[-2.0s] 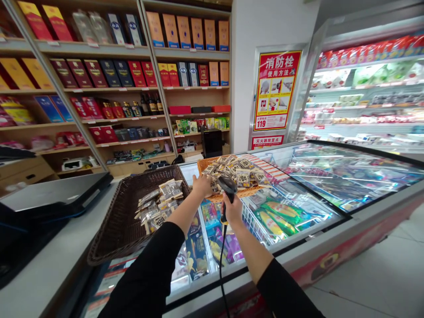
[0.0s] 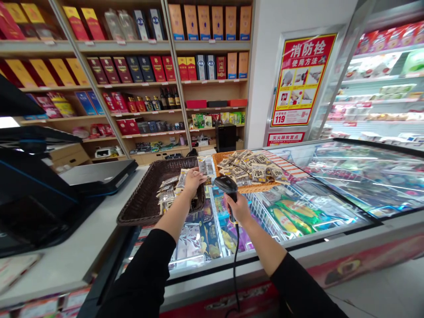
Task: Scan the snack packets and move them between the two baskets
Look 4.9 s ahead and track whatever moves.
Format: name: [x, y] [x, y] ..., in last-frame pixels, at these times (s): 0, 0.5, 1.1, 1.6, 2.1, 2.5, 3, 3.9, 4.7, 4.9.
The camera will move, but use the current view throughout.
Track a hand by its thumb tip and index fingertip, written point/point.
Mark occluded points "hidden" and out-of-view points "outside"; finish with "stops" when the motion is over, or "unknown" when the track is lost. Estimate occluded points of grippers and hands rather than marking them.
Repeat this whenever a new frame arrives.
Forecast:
black handheld barcode scanner: [227, 186] [247, 180] [254, 178] [247, 179] [228, 185] [227, 186] [230, 185] [254, 178] [223, 187] [222, 187]
small snack packet: [205, 176] [192, 174] hidden hidden hidden hidden hidden hidden hidden hidden
small snack packet: hidden hidden hidden [218, 170] [205, 169] [205, 169] [191, 165] hidden hidden hidden
left hand: [202, 173]/[200, 168] [187, 173]/[187, 163] [236, 176]/[234, 176] [213, 178]/[218, 167] [207, 165]/[207, 167] [207, 167]/[207, 165] [190, 169]/[186, 161] [233, 176]/[232, 177] [203, 175]/[197, 174] [204, 175]/[197, 174]
right hand: [225, 194]/[227, 200] [243, 184]/[242, 187] [249, 181]/[246, 185] [242, 184]/[240, 188] [226, 193]/[227, 199] [225, 195]/[227, 202] [227, 192]/[229, 199] [248, 181]/[247, 188] [221, 196]/[224, 203] [221, 196]/[224, 203]

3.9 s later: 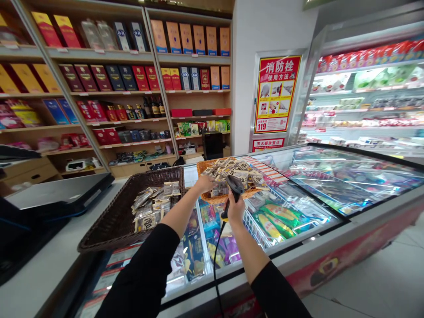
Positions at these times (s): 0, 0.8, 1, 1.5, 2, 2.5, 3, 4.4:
black handheld barcode scanner: [235, 186] [204, 198] [203, 199] [218, 192] [237, 187] [236, 187] [236, 187] [203, 201]
small snack packet: hidden [184, 184] [183, 184] [170, 185] hidden hidden hidden hidden
small snack packet: hidden hidden hidden hidden hidden hidden [222, 184] [182, 185]
left hand: [217, 185]/[215, 186] [185, 187]/[178, 186] [186, 187]/[178, 186] [165, 189]/[163, 178] [222, 183]/[217, 179] [212, 175]/[210, 177] [225, 190]/[227, 183] [182, 184]/[182, 181]
right hand: [229, 190]/[229, 198] [202, 209]/[206, 216] [202, 209]/[206, 216] [215, 198]/[216, 206] [233, 190]/[232, 197] [231, 191]/[229, 197] [232, 190]/[231, 198] [202, 212]/[204, 215]

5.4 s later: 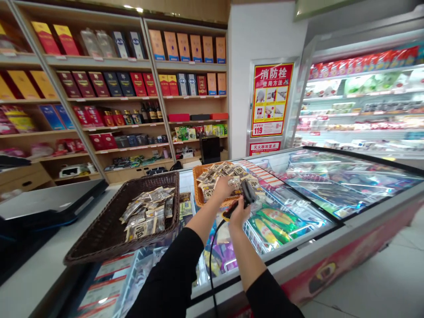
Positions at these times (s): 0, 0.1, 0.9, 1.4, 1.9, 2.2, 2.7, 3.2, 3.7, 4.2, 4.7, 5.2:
black handheld barcode scanner: [246, 193] [249, 193] [243, 192] [229, 193] [204, 203] [200, 207] [202, 205] [229, 193] [240, 192] [208, 198] [205, 202] [208, 202]
small snack packet: hidden hidden [225, 187] [193, 194] [184, 192] [180, 188] hidden hidden hidden hidden hidden hidden
left hand: [235, 186]/[234, 180] [240, 190]/[233, 180] [229, 193]/[225, 194] [193, 191]/[196, 190] [185, 187]/[180, 181] [180, 183]/[179, 179] unknown
right hand: [242, 195]/[239, 202] [243, 195]/[240, 202] [238, 195]/[235, 202] [223, 199]/[222, 202] [201, 213]/[205, 219] [200, 218]/[202, 223] [200, 217]/[203, 222] [225, 197]/[224, 199] [236, 195]/[233, 199] [205, 208]/[205, 212] [203, 211]/[204, 217] [206, 210]/[206, 216]

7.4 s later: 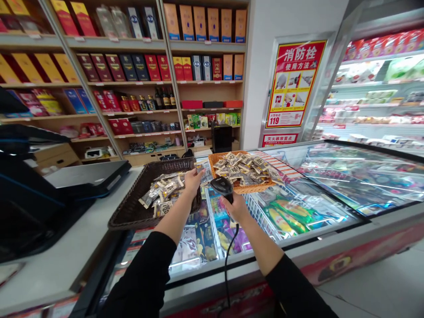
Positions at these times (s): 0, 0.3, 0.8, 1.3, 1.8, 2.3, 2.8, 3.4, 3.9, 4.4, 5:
black handheld barcode scanner: [223, 187] [221, 188] [224, 187] [249, 180] [251, 179] [238, 178] [236, 179] [216, 189] [223, 188] [246, 181] [245, 180]
small snack packet: [202, 173] [201, 173] [189, 171] hidden hidden hidden hidden hidden hidden hidden hidden
small snack packet: hidden hidden hidden hidden hidden hidden [217, 170] [195, 173] [180, 178] hidden hidden
left hand: [205, 169]/[203, 171] [204, 170]/[202, 173] [190, 169]/[184, 163] [218, 172]/[222, 164] [240, 174]/[228, 165] unknown
right hand: [221, 198]/[223, 198] [220, 198]/[220, 199] [223, 194]/[225, 201] [245, 182]/[242, 186] [249, 182]/[245, 187] [234, 185]/[233, 188] [232, 186]/[231, 192] [215, 199]/[218, 206] [222, 195]/[224, 200] [242, 184]/[240, 188] [242, 183]/[240, 189]

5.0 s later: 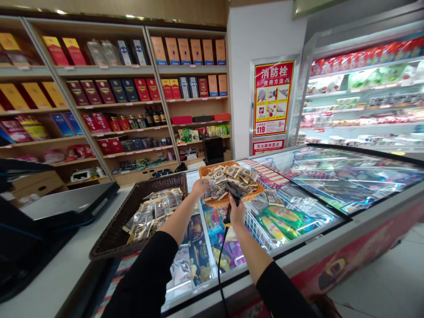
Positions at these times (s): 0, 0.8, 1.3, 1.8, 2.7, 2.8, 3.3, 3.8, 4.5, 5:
black handheld barcode scanner: [234, 192] [199, 211] [196, 215] [232, 194] [237, 191] [237, 192] [211, 201] [209, 203] [227, 195] [237, 192]
small snack packet: [213, 185] [177, 195] [177, 197] hidden hidden hidden hidden hidden hidden hidden
small snack packet: hidden hidden hidden hidden [217, 183] [213, 188] [192, 190] [190, 190] [179, 195] hidden
left hand: [212, 185]/[209, 183] [168, 188]/[167, 186] [170, 188]/[169, 187] [180, 190]/[184, 183] [215, 185]/[211, 182] [211, 187]/[207, 183] [193, 192]/[190, 190] [192, 191]/[188, 191] [173, 195]/[177, 185] [225, 191]/[218, 187]
right hand: [230, 195]/[230, 202] [199, 224]/[203, 227] [197, 229]/[197, 228] [228, 197]/[229, 202] [233, 194]/[231, 197] [232, 194]/[231, 198] [210, 212]/[212, 219] [208, 214]/[212, 220] [224, 200]/[225, 205] [235, 194]/[233, 198]

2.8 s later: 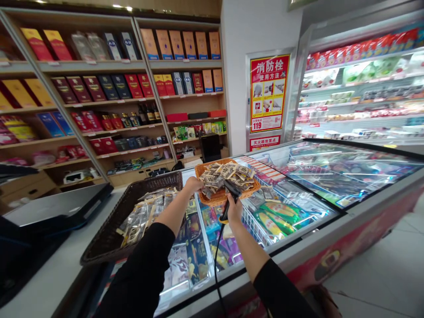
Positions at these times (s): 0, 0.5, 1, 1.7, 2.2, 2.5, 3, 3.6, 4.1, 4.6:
black handheld barcode scanner: [233, 189] [207, 200] [205, 202] [223, 193] [233, 190] [234, 190] [218, 193] [200, 207] [198, 209] [223, 192]
small snack packet: [209, 186] [187, 189] [185, 189] [174, 194] hidden hidden hidden hidden hidden hidden
small snack packet: hidden hidden hidden hidden hidden [219, 182] [190, 189] [176, 193] [177, 193] [169, 196]
left hand: [207, 185]/[202, 182] [188, 191]/[186, 189] [187, 190]/[183, 190] [168, 194]/[171, 184] [222, 189]/[214, 185] [223, 189]/[217, 182] [197, 188]/[193, 183] [176, 189]/[173, 185] [176, 190]/[174, 186] [161, 195]/[152, 182]
right hand: [228, 192]/[227, 196] [205, 210]/[208, 218] [204, 213]/[208, 219] [219, 198]/[221, 203] [231, 192]/[229, 196] [231, 192]/[229, 196] [215, 200]/[216, 203] [200, 219]/[204, 225] [198, 222]/[202, 226] [220, 197]/[221, 202]

